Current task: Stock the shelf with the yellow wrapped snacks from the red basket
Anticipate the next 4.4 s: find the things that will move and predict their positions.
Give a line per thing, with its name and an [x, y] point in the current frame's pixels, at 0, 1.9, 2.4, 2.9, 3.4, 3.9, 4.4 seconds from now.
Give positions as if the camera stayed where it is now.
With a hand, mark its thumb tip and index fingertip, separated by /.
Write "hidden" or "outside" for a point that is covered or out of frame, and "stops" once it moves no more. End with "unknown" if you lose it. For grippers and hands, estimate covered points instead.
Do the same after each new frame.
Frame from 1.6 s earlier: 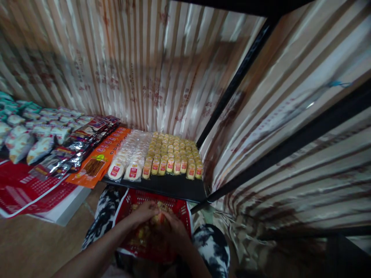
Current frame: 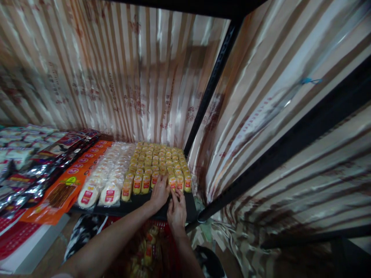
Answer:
yellow wrapped snack: hidden hidden hidden [157, 252] [151, 237] [158, 221] [163, 193]

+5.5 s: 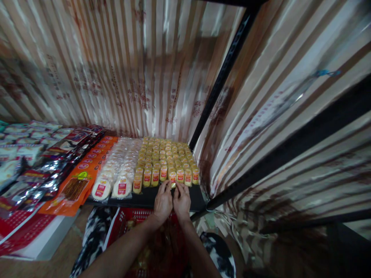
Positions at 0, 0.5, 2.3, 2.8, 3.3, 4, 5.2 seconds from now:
yellow wrapped snack: hidden hidden [157, 222] [154, 226] [155, 219] [163, 181] [163, 178]
left hand: [169, 193]/[172, 182] [167, 196]/[171, 184] [160, 240]/[159, 238] [151, 238]/[149, 230] [147, 223]/[156, 208] [160, 195]/[163, 184] [162, 196]/[166, 190]

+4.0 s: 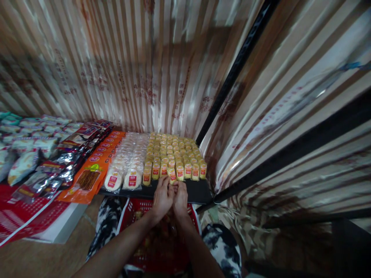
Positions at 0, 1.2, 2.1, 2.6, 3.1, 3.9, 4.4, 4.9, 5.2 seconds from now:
yellow wrapped snack: hidden hidden hidden hidden [164, 219] [165, 215] [166, 203] [182, 196] [191, 191]

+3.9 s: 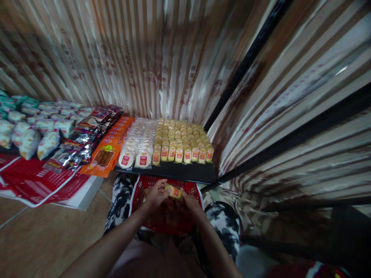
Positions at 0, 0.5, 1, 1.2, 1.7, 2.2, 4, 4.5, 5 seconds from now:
yellow wrapped snack: [173, 192] [175, 181] [190, 175] [199, 172] [201, 164] [199, 159] stops
left hand: [169, 191]/[167, 182] [173, 178]/[176, 171] [190, 173]/[191, 166] [200, 171]/[201, 165] [199, 167]/[201, 159] [195, 170]/[198, 161] [175, 206]/[176, 209] unknown
right hand: [181, 188]/[177, 200] [182, 184]/[183, 176] [190, 181]/[194, 173] [199, 179]/[203, 171] [201, 168]/[205, 161] [199, 166]/[203, 159] unknown

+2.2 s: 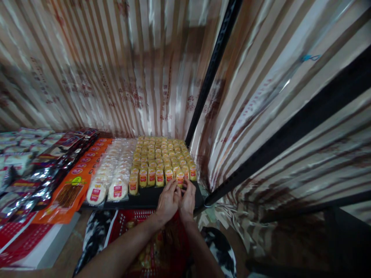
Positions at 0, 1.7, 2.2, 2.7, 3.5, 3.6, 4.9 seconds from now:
yellow wrapped snack: hidden hidden hidden [158, 227] [171, 211] [179, 204] [196, 177]
left hand: [175, 194]/[179, 182] [161, 242]/[163, 245] unknown

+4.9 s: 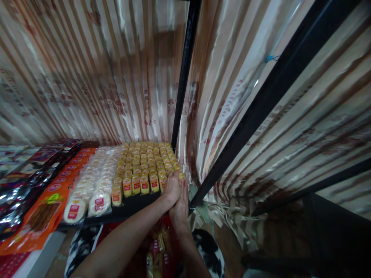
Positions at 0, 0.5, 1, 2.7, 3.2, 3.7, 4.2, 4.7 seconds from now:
yellow wrapped snack: hidden hidden hidden hidden hidden [143, 238] [144, 230] [160, 211]
left hand: [179, 179]/[181, 173] [177, 178]/[180, 172] [184, 188]/[185, 177] unknown
right hand: [173, 195]/[182, 182] [171, 196]/[178, 183] [174, 195]/[175, 182] unknown

